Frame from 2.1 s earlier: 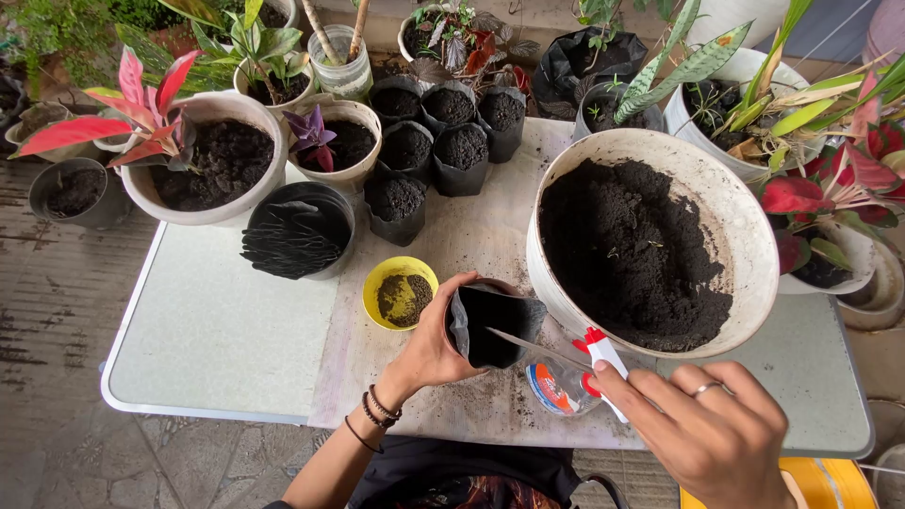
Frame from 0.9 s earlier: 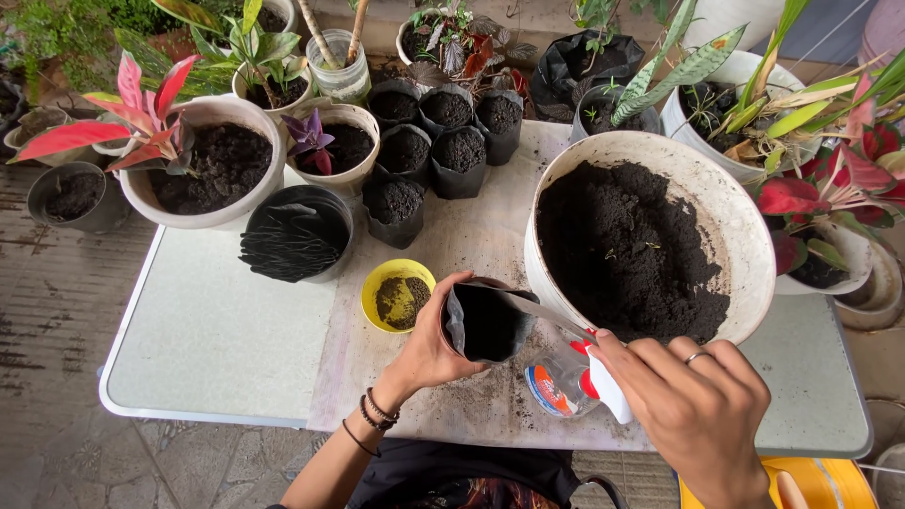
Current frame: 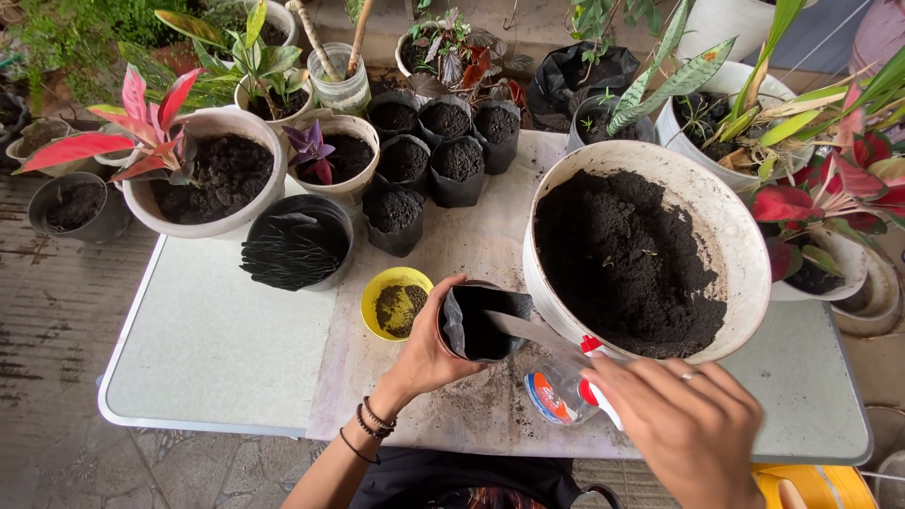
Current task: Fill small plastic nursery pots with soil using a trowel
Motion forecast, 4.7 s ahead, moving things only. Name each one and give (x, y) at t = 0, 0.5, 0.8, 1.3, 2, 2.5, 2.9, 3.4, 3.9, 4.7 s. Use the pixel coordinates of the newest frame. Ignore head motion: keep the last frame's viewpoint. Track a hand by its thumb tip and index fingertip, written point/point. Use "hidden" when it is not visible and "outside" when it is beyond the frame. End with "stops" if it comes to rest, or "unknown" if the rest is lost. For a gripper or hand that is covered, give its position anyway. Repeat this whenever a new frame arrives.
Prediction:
gray knife-shaped trowel: (563, 346) (642, 284) (643, 295) (668, 298) (661, 318) (570, 329) (564, 355) (569, 334) (558, 349) (671, 261)
right hand: (584, 365)/(597, 362) (653, 306)/(664, 303) (653, 317)/(665, 312) (694, 323)/(701, 320) (689, 346)/(700, 333) (590, 347)/(602, 352) (596, 372)/(603, 374) (604, 356)/(603, 355) (587, 359)/(583, 370) (692, 283)/(705, 285)

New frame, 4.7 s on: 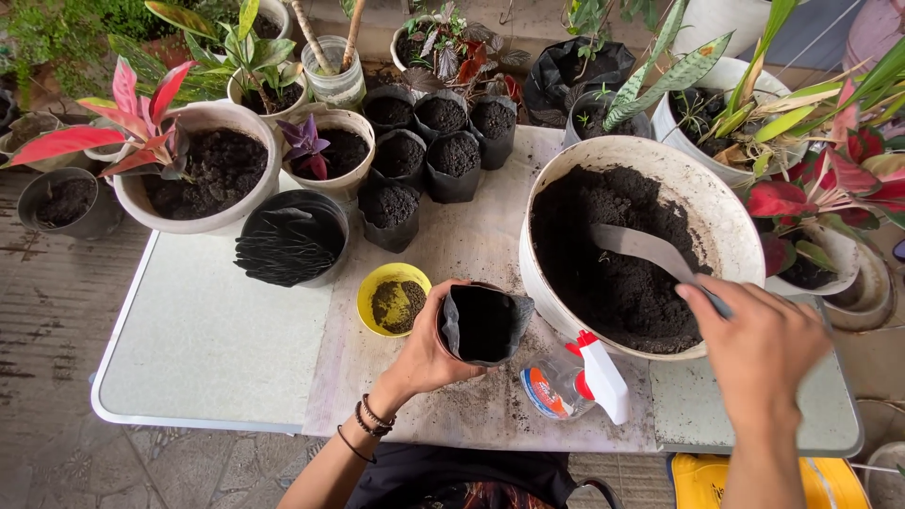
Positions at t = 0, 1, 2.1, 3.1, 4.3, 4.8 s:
gray knife-shaped trowel: (667, 257) (664, 288) (565, 328) (631, 330) (586, 341) (560, 350)
right hand: (688, 279)/(700, 281) (688, 311)/(699, 302) (608, 358)/(624, 351) (667, 345)/(685, 351) (607, 362)/(629, 366) (593, 365)/(595, 377)

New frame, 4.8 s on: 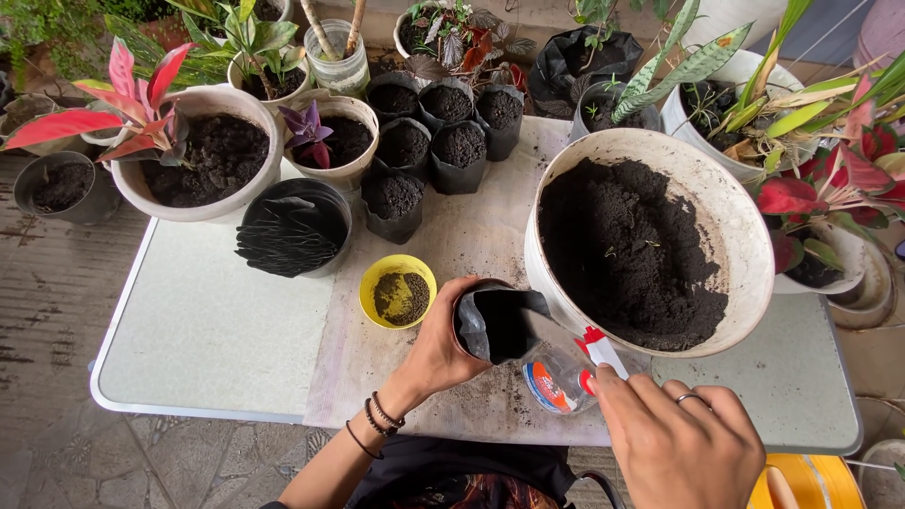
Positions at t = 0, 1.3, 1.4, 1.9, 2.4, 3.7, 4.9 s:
black plastic nursery pot: (499, 322) (489, 315) (488, 317) (492, 325) (493, 327) (494, 326) (483, 311)
gray knife-shaped trowel: (568, 348) (560, 349) (563, 346) (559, 379) (570, 346) (571, 337) (633, 262)
left hand: (503, 354)/(478, 280) (499, 354)/(461, 272) (497, 354)/(463, 273) (503, 365)/(469, 279) (505, 368)/(472, 280) (504, 363)/(472, 280) (496, 350)/(463, 270)
right hand: (602, 364)/(604, 376) (597, 374)/(596, 377) (616, 388)/(613, 380) (635, 420)/(602, 391) (609, 367)/(615, 375) (607, 365)/(611, 366) (646, 286)/(658, 283)

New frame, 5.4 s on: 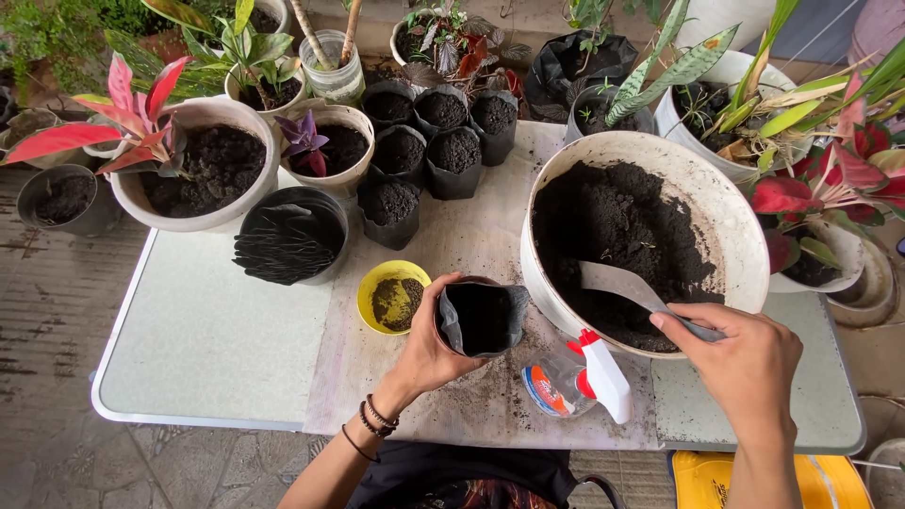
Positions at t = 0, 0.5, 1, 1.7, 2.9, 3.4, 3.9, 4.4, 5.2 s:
gray knife-shaped trowel: (645, 294) (669, 290) (668, 301) (571, 330) (559, 351) (575, 362) (573, 335) (571, 326) (560, 340)
left hand: (495, 355)/(460, 275) (496, 359)/(465, 278) (506, 363)/(472, 278) (504, 370)/(469, 282) (504, 369)/(475, 285) (507, 370)/(478, 287) (501, 367)/(474, 285) stops
right hand: (663, 314)/(673, 309) (697, 315)/(708, 307) (700, 332)/(713, 317) (616, 360)/(632, 364) (595, 366)/(596, 378) (618, 372)/(628, 376) (624, 350)/(623, 359) (624, 342)/(616, 353) (597, 356)/(601, 361)

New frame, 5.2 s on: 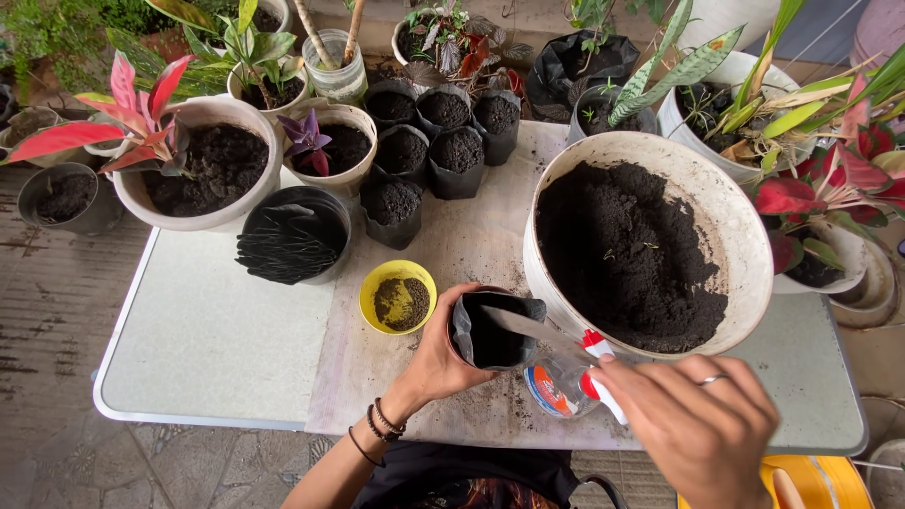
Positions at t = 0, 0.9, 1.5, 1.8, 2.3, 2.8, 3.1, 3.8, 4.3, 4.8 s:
black plastic nursery pot: (495, 328) (482, 320) (479, 318) (480, 318) (478, 313) (481, 316) (483, 317) (490, 319) (494, 327) (494, 331)
gray knife-shaped trowel: (564, 342) (572, 346) (557, 351) (571, 341) (641, 292) (642, 298) (665, 296) (681, 302) (590, 337) (584, 365)
left hand: (503, 367)/(478, 287) (493, 345)/(452, 286) (499, 346)/(451, 284) (500, 348)/(451, 283) (502, 345)/(450, 278) (503, 346)/(455, 280) (504, 351)/(454, 280) (511, 361)/(462, 276) stops
right hand: (601, 358)/(605, 363) (600, 363)/(613, 379) (583, 375)/(601, 386) (601, 364)/(622, 375) (662, 320)/(674, 316) (656, 320)/(672, 319) (684, 316)/(696, 315) (717, 337)/(729, 325) (608, 359)/(629, 361) (664, 401)/(644, 382)

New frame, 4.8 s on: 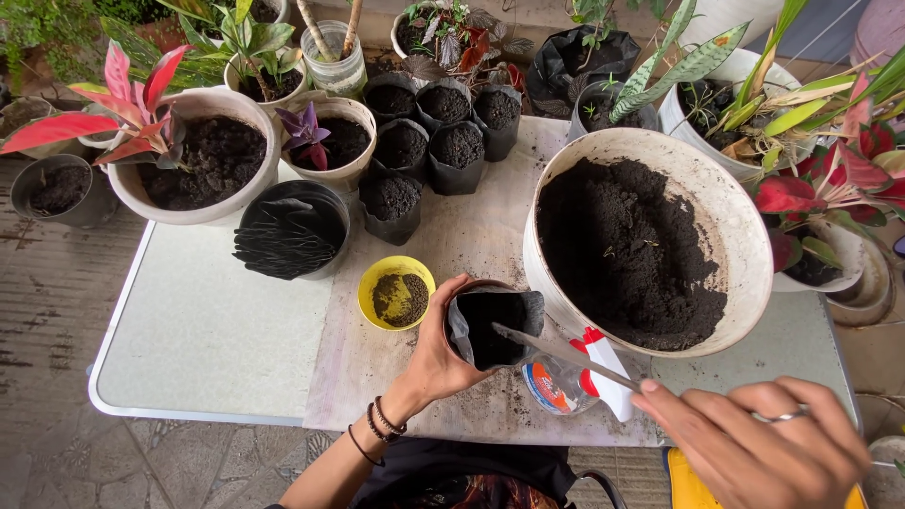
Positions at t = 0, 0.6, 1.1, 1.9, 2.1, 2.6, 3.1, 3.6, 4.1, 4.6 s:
gray knife-shaped trowel: (585, 362) (570, 370) (581, 344) (582, 355) (587, 335) (594, 356) (583, 330) (566, 336) (550, 353) (694, 262)
left hand: (504, 358)/(463, 278) (500, 372)/(467, 278) (498, 378)/(470, 278) (496, 377)/(469, 277) (495, 376)/(468, 276) (497, 375)/(468, 277) (507, 356)/(457, 277) (510, 364)/(466, 280) (515, 364)/(468, 279) (508, 356)/(459, 272)
right hand: (666, 398)/(646, 379) (627, 378)/(628, 387) (625, 356)/(628, 361) (646, 367)/(636, 370) (644, 355)/(644, 359) (670, 365)/(659, 375) (620, 355)/(633, 362) (604, 361)/(611, 368) (575, 378)/(589, 380) (721, 294)/(743, 303)

